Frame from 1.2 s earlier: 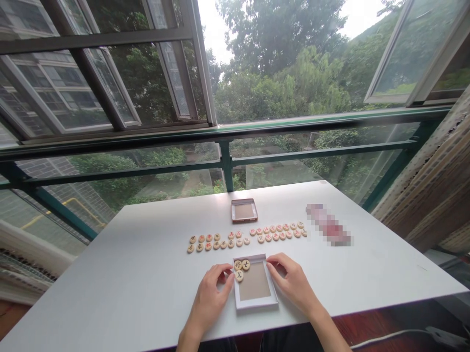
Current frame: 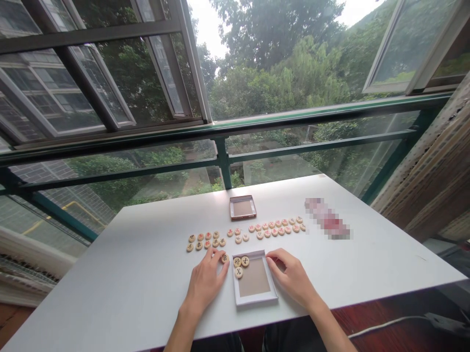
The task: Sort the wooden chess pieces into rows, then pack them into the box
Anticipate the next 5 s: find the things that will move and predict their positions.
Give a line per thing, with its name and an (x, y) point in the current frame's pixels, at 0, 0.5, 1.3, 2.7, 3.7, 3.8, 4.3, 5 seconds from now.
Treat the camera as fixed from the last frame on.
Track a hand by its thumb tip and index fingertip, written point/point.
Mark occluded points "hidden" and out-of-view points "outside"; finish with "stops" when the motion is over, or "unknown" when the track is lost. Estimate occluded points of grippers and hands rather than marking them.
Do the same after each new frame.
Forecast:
round wooden chess piece with black character: (224, 258) (231, 255) (246, 259) (272, 250) (271, 251) (271, 252) (270, 255) (239, 285)
left hand: (224, 261)/(226, 256) (233, 259)/(233, 251) (245, 261)/(246, 253) (239, 272)/(241, 255) (234, 268)/(234, 258) (233, 268)/(235, 259) (231, 270)/(236, 261) (231, 272)/(236, 262)
right hand: (270, 258)/(266, 261) (271, 257)/(267, 259) (270, 258)/(265, 257) (272, 252)/(270, 245) (272, 253)/(268, 247) (272, 254)/(268, 248) (270, 256)/(265, 252) (239, 285)/(238, 283)

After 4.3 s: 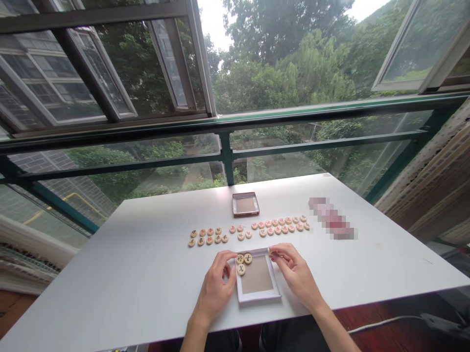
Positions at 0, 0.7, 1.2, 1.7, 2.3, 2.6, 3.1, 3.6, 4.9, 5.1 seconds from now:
round wooden chess piece with black character: (275, 253) (243, 282) stops
left hand: (234, 267)/(239, 258) (234, 269)/(239, 259) (234, 268)/(239, 260) (234, 269)/(238, 260) (234, 269)/(238, 259) (235, 268)/(239, 261) (234, 265)/(237, 260) (236, 265)/(238, 261) (196, 252)/(199, 247) (185, 250)/(187, 248)
right hand: (274, 254)/(269, 250) (243, 282)/(241, 280) (243, 279)/(243, 283) (246, 285)/(246, 286) (252, 269)/(251, 272) (275, 250)/(273, 251) (275, 258)/(272, 261) (275, 259)/(270, 262) stops

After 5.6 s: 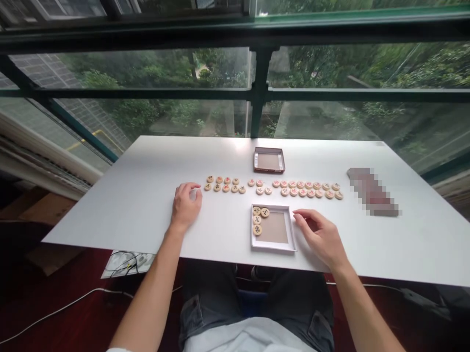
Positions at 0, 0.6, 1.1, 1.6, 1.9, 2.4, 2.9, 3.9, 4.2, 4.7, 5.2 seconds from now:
round wooden chess piece with black character: (197, 189) (204, 191) (215, 202) (248, 217) (269, 212) (280, 215) (285, 213) (289, 208) (289, 208) (285, 212) (264, 236)
left hand: (199, 190)/(200, 187) (205, 194)/(208, 189) (218, 204)/(215, 198) (250, 218)/(248, 214) (268, 215)/(270, 208) (281, 218)/(283, 213) (255, 212)/(258, 211) (253, 224)/(255, 224) (254, 225)/(257, 226) (255, 231)/(258, 232) (255, 232)/(259, 233)
right hand: (298, 216)/(294, 215) (299, 218)/(294, 217) (300, 217)/(295, 216) (302, 217)/(295, 216) (296, 218)/(291, 212) (284, 220)/(279, 213) (291, 217)/(283, 211) (293, 213)/(286, 207) (289, 215)/(287, 202) (288, 217)/(282, 211) (272, 238)/(266, 237)

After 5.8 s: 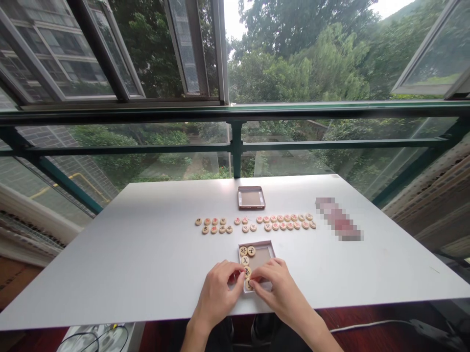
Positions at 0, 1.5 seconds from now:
right hand: (253, 281)/(252, 287) (268, 267)/(257, 265)

